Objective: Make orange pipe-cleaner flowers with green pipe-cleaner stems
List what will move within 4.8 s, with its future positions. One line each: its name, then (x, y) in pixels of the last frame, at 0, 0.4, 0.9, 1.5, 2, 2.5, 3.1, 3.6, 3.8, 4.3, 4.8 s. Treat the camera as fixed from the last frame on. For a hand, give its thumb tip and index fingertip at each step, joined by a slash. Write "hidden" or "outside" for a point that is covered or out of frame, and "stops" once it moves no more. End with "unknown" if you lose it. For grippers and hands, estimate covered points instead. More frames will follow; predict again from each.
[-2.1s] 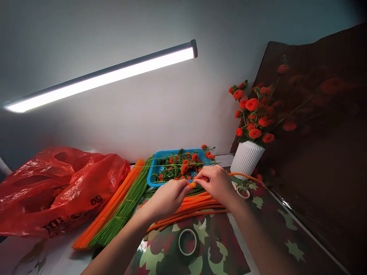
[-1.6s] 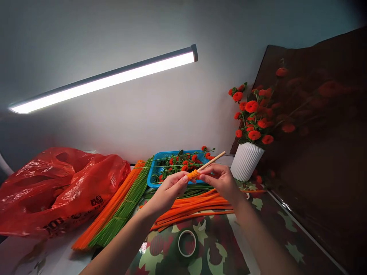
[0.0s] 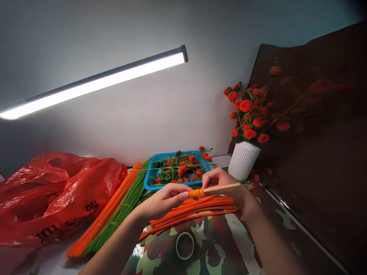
orange pipe cleaner: (196, 193) (193, 193) (189, 173) (191, 199) (187, 181) (190, 173) (190, 198) (187, 172) (187, 171) (192, 200) (191, 173)
thin wooden stick: (213, 189) (199, 191) (200, 163) (202, 199) (194, 178) (202, 164) (201, 197) (196, 164) (198, 161) (204, 199) (200, 166)
left hand: (192, 193)/(193, 204) (189, 194)/(184, 206) (185, 175)/(187, 184) (187, 197)/(182, 211) (181, 184)/(178, 194) (183, 177)/(181, 188) (184, 197)/(178, 209) (183, 175)/(183, 186) (182, 175)/(183, 185) (185, 198)/(182, 211) (186, 178)/(187, 188)
right hand: (201, 194)/(203, 192) (198, 187)/(199, 188) (196, 171)/(195, 173) (199, 196)/(199, 198) (195, 175)/(193, 178) (196, 174)/(197, 177) (199, 192)/(199, 196) (196, 170)/(191, 169) (198, 169)/(195, 168) (201, 196)/(203, 191) (201, 168)/(200, 171)

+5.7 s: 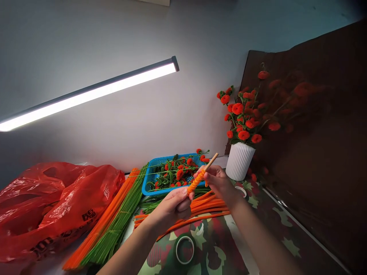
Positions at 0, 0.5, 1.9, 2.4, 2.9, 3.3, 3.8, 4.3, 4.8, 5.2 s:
orange pipe cleaner: (196, 182) (195, 186) (185, 178) (191, 194) (184, 180) (188, 190) (186, 185) (183, 175) (186, 188) (185, 185)
thin wooden stick: (204, 171) (201, 171) (189, 172) (197, 194) (192, 175) (196, 189) (195, 183) (189, 170) (195, 188) (192, 184)
left hand: (188, 191)/(191, 201) (191, 195)/(193, 206) (181, 179)/(173, 195) (186, 194)/(171, 202) (180, 182)/(169, 195) (182, 190)/(169, 201) (181, 186)/(168, 197) (178, 179)/(168, 192) (180, 191)/(165, 198) (179, 187)/(166, 198)
right hand: (204, 174)/(200, 177) (200, 175)/(197, 179) (190, 182)/(190, 187) (194, 186)/(200, 189) (191, 180)/(189, 183) (195, 179)/(196, 184) (192, 182)/(194, 186) (191, 175)/(191, 180) (197, 183)/(199, 187) (196, 179)/(198, 183)

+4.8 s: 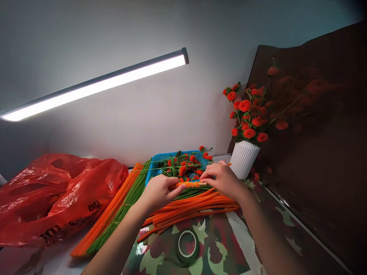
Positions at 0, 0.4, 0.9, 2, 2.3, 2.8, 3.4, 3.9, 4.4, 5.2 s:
orange pipe cleaner: (189, 184) (188, 181) (194, 175) (196, 172) (187, 183) (191, 182) (188, 178) (195, 196) (189, 174) (191, 183)
thin wooden stick: (198, 184) (195, 180) (199, 173) (198, 169) (195, 172) (201, 176) (196, 172) (207, 197) (195, 166) (199, 180)
left hand: (184, 186)/(169, 192) (182, 183)/(169, 192) (186, 178)/(174, 190) (191, 178)/(180, 196) (188, 178)/(183, 193) (195, 185)/(186, 195) (190, 182)/(182, 192) (189, 198)/(177, 203) (191, 177)/(187, 191) (190, 187)/(177, 195)
right hand: (201, 180)/(202, 184) (200, 175)/(201, 179) (201, 174)/(203, 177) (203, 165)/(201, 163) (194, 175)/(191, 176) (198, 182)/(198, 184) (197, 175)/(199, 180) (202, 191)/(204, 192) (196, 171)/(195, 174) (199, 174)/(200, 180)

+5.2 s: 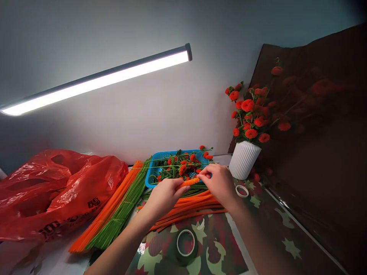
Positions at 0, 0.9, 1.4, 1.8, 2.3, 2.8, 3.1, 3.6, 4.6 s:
orange pipe cleaner: (191, 182) (202, 196) (239, 250) (226, 233) (209, 211) (213, 214) (212, 224) (212, 224) (216, 223)
thin wooden stick: (198, 180) (208, 184) (242, 248) (226, 226) (208, 201) (211, 208) (216, 216) (219, 215) (219, 213)
left hand: (189, 186)/(177, 194) (199, 199)/(195, 218) (219, 245)/(219, 259) unknown
right hand: (199, 174)/(200, 179) (211, 187)/(207, 188) unknown

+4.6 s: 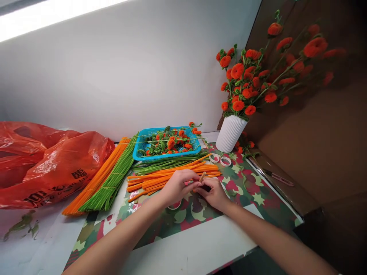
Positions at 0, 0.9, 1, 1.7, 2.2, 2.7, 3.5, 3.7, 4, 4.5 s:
orange pipe cleaner: (199, 186) (194, 173) (192, 176) (190, 212) (179, 185) (165, 180) (162, 195) (168, 198) (170, 203) (168, 203)
thin wooden stick: (202, 178) (182, 151) (178, 156) (132, 161) (154, 175) (175, 186) stops
left hand: (203, 183)/(202, 186) (186, 152)/(188, 153) (181, 156)/(182, 156) (133, 156)/(142, 159) (162, 192)/(169, 185) (148, 190)/(151, 174) (167, 202)/(166, 193) (169, 201)/(167, 200) (170, 203)/(170, 202) (170, 203)/(170, 203)
right hand: (194, 188)/(196, 192) (205, 182)/(197, 178) (202, 183)/(190, 179) (170, 184)/(170, 197) (191, 167)/(189, 168) (182, 181)/(184, 180) (171, 197)/(171, 199) (172, 193)/(169, 203) (171, 195)/(171, 209) (170, 197)/(171, 211)

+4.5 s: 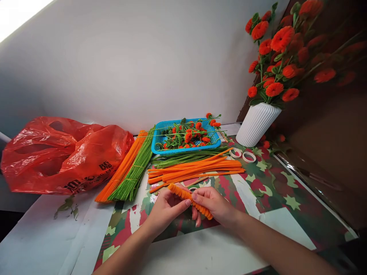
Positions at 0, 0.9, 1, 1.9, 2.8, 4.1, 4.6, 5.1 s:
orange pipe cleaner: (190, 199) (190, 202) (191, 202) (193, 202) (183, 205) (187, 197) (177, 186) (171, 190)
left hand: (192, 200)/(191, 199) (192, 200)/(192, 202) (192, 200)/(193, 202) (192, 204)/(192, 202) (192, 208)/(191, 206) (188, 202)/(187, 192) (179, 187)/(178, 183) (180, 192)/(179, 186)
right hand: (192, 194)/(192, 207) (190, 197)/(193, 208) (190, 199)/(193, 208) (193, 194)/(193, 213) (191, 206)/(196, 219) (192, 201)/(198, 212) (190, 195)/(190, 184) (184, 192)/(180, 191)

